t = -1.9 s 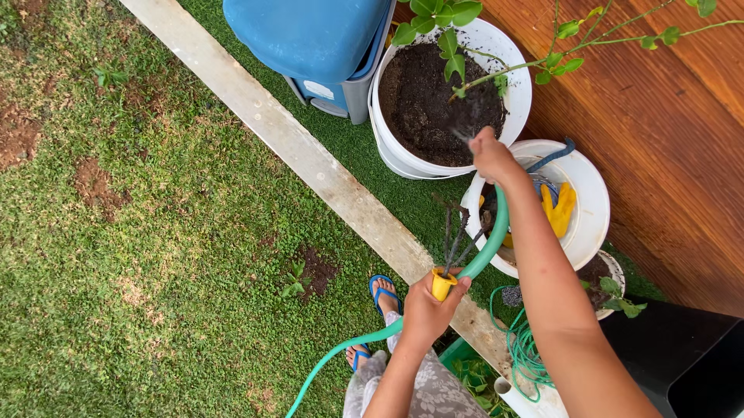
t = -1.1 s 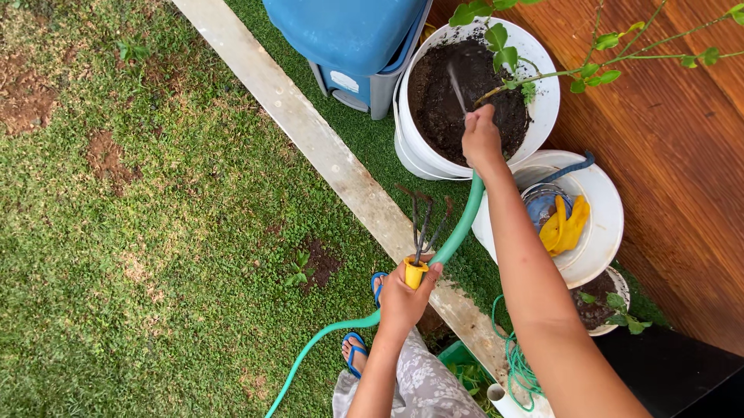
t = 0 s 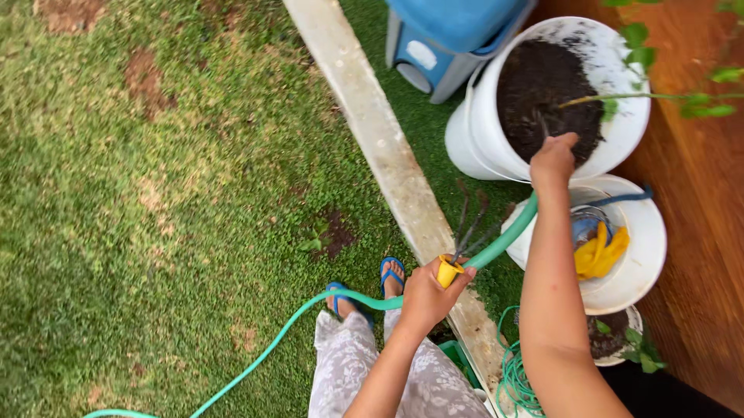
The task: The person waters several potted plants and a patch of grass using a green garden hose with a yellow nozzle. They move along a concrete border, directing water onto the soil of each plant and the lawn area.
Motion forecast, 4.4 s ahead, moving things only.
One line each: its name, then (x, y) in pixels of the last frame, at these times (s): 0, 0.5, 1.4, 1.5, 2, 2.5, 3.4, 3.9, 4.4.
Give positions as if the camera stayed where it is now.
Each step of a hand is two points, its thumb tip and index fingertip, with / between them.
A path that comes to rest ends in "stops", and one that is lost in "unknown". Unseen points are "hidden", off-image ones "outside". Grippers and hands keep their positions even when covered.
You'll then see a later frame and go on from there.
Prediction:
green garden hose: (486, 255) (386, 245) (338, 155) (340, 152) (345, 152) (337, 152) (335, 173) (328, 246) (281, 336)
three-pronged hand cultivator with yellow handle: (449, 268) (342, 271) (290, 159) (288, 158) (296, 159) (293, 162) (297, 187) (289, 264) (245, 371)
left hand: (474, 271)/(462, 263) (361, 268)/(360, 265) (304, 156)/(301, 158) (304, 154)/(300, 158) (314, 155)/(314, 157) (311, 158)/(310, 160) (315, 183)/(314, 184) (306, 263)/(306, 261) (261, 366)/(263, 359)
right hand: (550, 136)/(561, 138) (403, 126)/(412, 124) (401, 81)/(421, 71) (407, 82)/(424, 74) (400, 85)/(418, 75) (402, 70)/(413, 67) (391, 78)/(399, 79) (333, 138)/(338, 137) (283, 218)/(289, 218)

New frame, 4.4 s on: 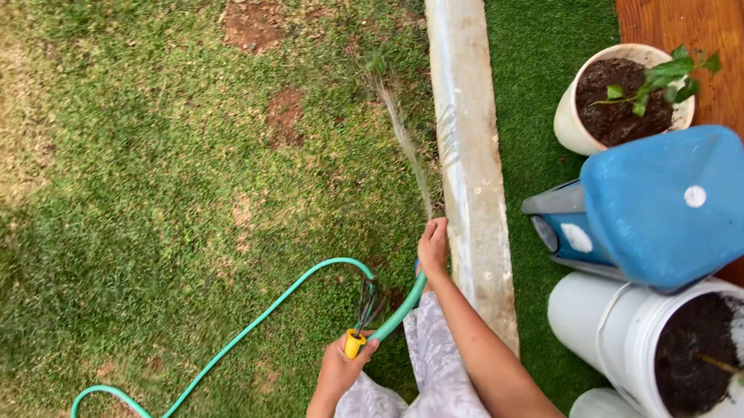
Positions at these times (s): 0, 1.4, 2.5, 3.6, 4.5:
green garden hose: (391, 324) (347, 335) (328, 343) (319, 364) (313, 373)
three-pronged hand cultivator with yellow handle: (355, 340) (308, 363) (277, 365) (267, 373) (261, 380)
left hand: (375, 343)/(372, 337) (323, 361)/(323, 370) (292, 370)/(287, 376) (282, 380)/(269, 383) (276, 388)/(264, 391)
right hand: (430, 221)/(432, 223) (394, 219)/(398, 221) (395, 220)/(399, 222) (400, 254)/(401, 257) (391, 262)/(391, 266)

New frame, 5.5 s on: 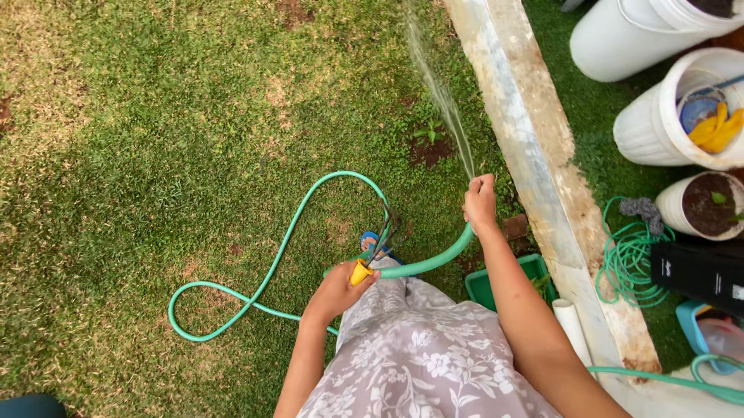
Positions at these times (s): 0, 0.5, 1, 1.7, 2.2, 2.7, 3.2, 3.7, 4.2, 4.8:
green garden hose: (405, 271) (426, 283) (431, 291) (420, 291) (422, 293) (421, 295) (423, 285) (427, 285) (422, 287) (393, 266)
three-pronged hand cultivator with yellow handle: (362, 271) (389, 277) (396, 285) (390, 285) (395, 283) (397, 284) (395, 277) (400, 280) (392, 286) (353, 266)
left hand: (379, 275)/(363, 279) (407, 286)/(391, 286) (413, 295)/(395, 293) (406, 295)/(387, 294) (412, 296)/(390, 293) (413, 296)/(389, 294) (413, 288)/(391, 290) (419, 288)/(395, 290) (409, 294)/(391, 295) (371, 270)/(352, 273)
right hand: (474, 177)/(474, 181) (497, 210)/(496, 215) (496, 221)/(495, 226) (500, 223)/(499, 228) (510, 227)/(508, 232) (504, 230)/(502, 234) (505, 218)/(504, 223) (507, 213)/(506, 216) (495, 208)/(495, 213) (476, 194)/(476, 199)

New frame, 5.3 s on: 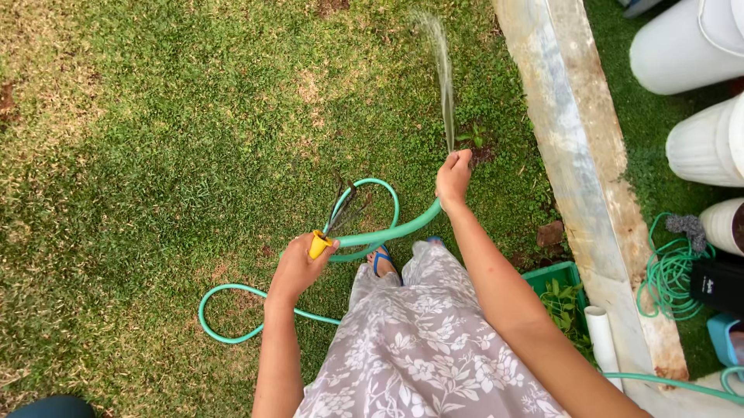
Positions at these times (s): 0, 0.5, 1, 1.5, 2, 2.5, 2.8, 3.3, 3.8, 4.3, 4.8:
green garden hose: (365, 238) (347, 168) (325, 69) outside outside outside outside outside outside outside outside
three-pronged hand cultivator with yellow handle: (320, 243) (300, 164) (275, 52) outside outside outside outside outside outside outside outside
left hand: (337, 244)/(321, 251) (316, 163)/(304, 171) (293, 50)/(279, 64) outside outside outside outside outside outside outside outside
right hand: (454, 153)/(454, 158) (431, 81)/(433, 86) outside/(412, 7) outside outside outside outside outside outside outside outside

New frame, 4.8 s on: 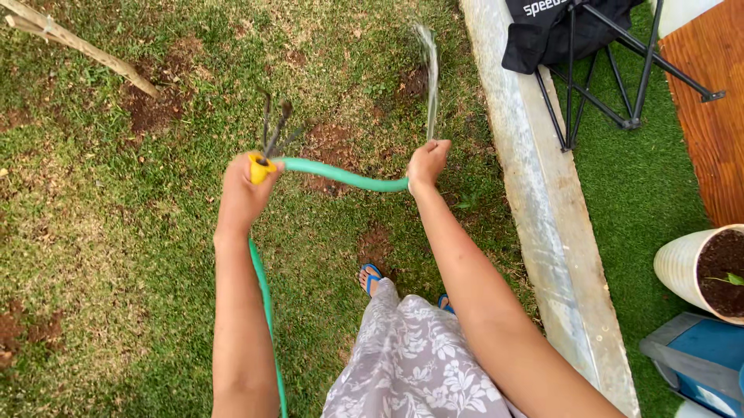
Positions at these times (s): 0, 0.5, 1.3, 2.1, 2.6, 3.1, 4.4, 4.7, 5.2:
green garden hose: (314, 167) (335, 220) (352, 302) (348, 284) (341, 248) (326, 163) (257, 1) outside outside
three-pronged hand cultivator with yellow handle: (260, 166) (285, 222) (305, 308) (301, 291) (299, 260) (281, 172) outside outside outside
left hand: (284, 166)/(270, 171) (304, 221)/(293, 229) (321, 311)/(303, 316) (317, 295)/(302, 301) (315, 261)/(301, 267) (296, 170)/(284, 180) outside outside outside
right hand: (434, 140)/(431, 144) (434, 163)/(433, 168) (438, 234)/(440, 238) (436, 199)/(439, 203) (418, 150)/(422, 152) (401, 63)/(404, 67) outside outside outside

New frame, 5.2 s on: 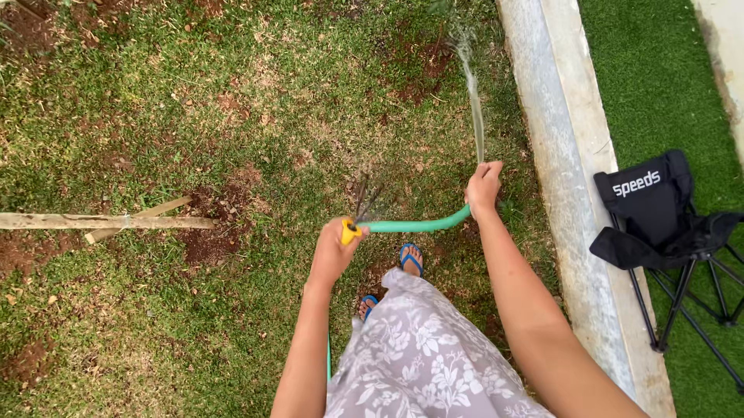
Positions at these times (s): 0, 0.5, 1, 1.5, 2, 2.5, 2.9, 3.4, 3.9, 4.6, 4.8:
green garden hose: (391, 226) (396, 245) (398, 247) (399, 249) (398, 252) (402, 250) (403, 250) (407, 248) (419, 217) (422, 198) (422, 197)
three-pronged hand cultivator with yellow handle: (350, 230) (354, 248) (355, 251) (357, 253) (356, 256) (361, 252) (363, 252) (367, 251) (380, 229) (384, 214) (385, 214)
left hand: (368, 230)/(353, 237) (370, 249)/(355, 257) (373, 254)/(360, 262) (374, 256)/(358, 263) (374, 257)/(360, 264) (378, 254)/(362, 262) (380, 255)/(365, 262) (383, 253)/(368, 261) (398, 227)/(385, 236) (403, 210)/(395, 218) (403, 210)/(394, 218)
right hand: (483, 164)/(483, 170) (485, 176)/(487, 183) (488, 172)/(489, 179) (489, 175)/(491, 182) (489, 182)/(491, 187) (489, 180)/(490, 185) (496, 182)/(497, 187) (502, 178)/(502, 183) (520, 116)/(522, 124) (510, 85)/(512, 92) (509, 84)/(512, 91)

